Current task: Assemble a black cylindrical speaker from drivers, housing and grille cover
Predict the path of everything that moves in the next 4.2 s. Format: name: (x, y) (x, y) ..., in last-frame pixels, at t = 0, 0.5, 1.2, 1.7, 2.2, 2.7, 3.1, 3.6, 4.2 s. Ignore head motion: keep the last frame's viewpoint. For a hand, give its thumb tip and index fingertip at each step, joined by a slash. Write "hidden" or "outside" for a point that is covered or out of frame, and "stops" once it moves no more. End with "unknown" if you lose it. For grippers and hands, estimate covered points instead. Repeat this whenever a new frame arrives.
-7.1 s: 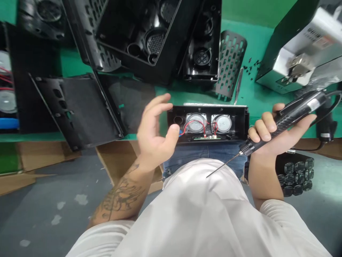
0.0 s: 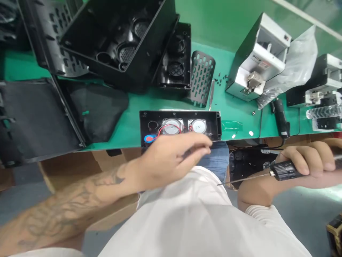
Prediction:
black electric screwdriver: (310, 165) (303, 152) (286, 148) (297, 135) (275, 125) (255, 117) (249, 120) stops
small silver screw: hidden hidden hidden (232, 106) (212, 161) (205, 152) (203, 152) (204, 151) hidden
left hand: (203, 149)/(209, 151) (218, 103)/(218, 106) (249, 111)/(248, 115) (238, 108)/(235, 108) (218, 161)/(214, 163) (209, 152)/(208, 153) (205, 153)/(205, 153) (204, 151)/(205, 154) (195, 148)/(194, 157)
right hand: outside/(326, 130) (326, 156)/(303, 142) (301, 154)/(288, 140) (309, 141)/(299, 129) unknown

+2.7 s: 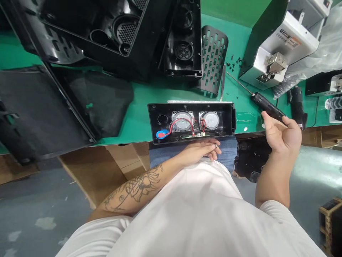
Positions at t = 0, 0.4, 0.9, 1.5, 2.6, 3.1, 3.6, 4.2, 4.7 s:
black electric screwdriver: (270, 109) (263, 112) stops
small silver screw: (216, 146) (214, 146) (214, 144) hidden hidden hidden (206, 144) stops
left hand: (221, 147)/(218, 146) (217, 147)/(215, 146) (216, 145)/(214, 147) (207, 142)/(203, 149) (208, 146)/(209, 147) (204, 145)/(207, 141) (209, 146)/(206, 148) (204, 147)/(202, 150) (206, 152)/(203, 152)
right hand: (283, 120)/(271, 113) (270, 127)/(266, 122) (216, 147)/(213, 143) (203, 144)/(203, 144) (203, 143)/(202, 147) (205, 144)/(202, 147) (203, 139)/(204, 143) (203, 142)/(204, 145) (207, 143)/(208, 147)

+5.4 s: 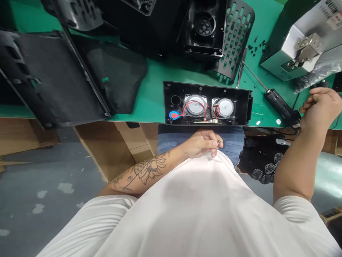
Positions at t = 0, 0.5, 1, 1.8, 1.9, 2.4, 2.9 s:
black electric screwdriver: (281, 106) (281, 106) (281, 106) (298, 104) (312, 114) (264, 158) (256, 150)
small silver screw: (219, 142) hidden hidden hidden hidden (219, 140) (213, 138)
left hand: (220, 143)/(212, 144) (221, 146)/(211, 146) (229, 145)/(223, 142) (231, 144)/(227, 142) (231, 144)/(227, 144) (223, 144)/(217, 141) (217, 146)/(210, 140)

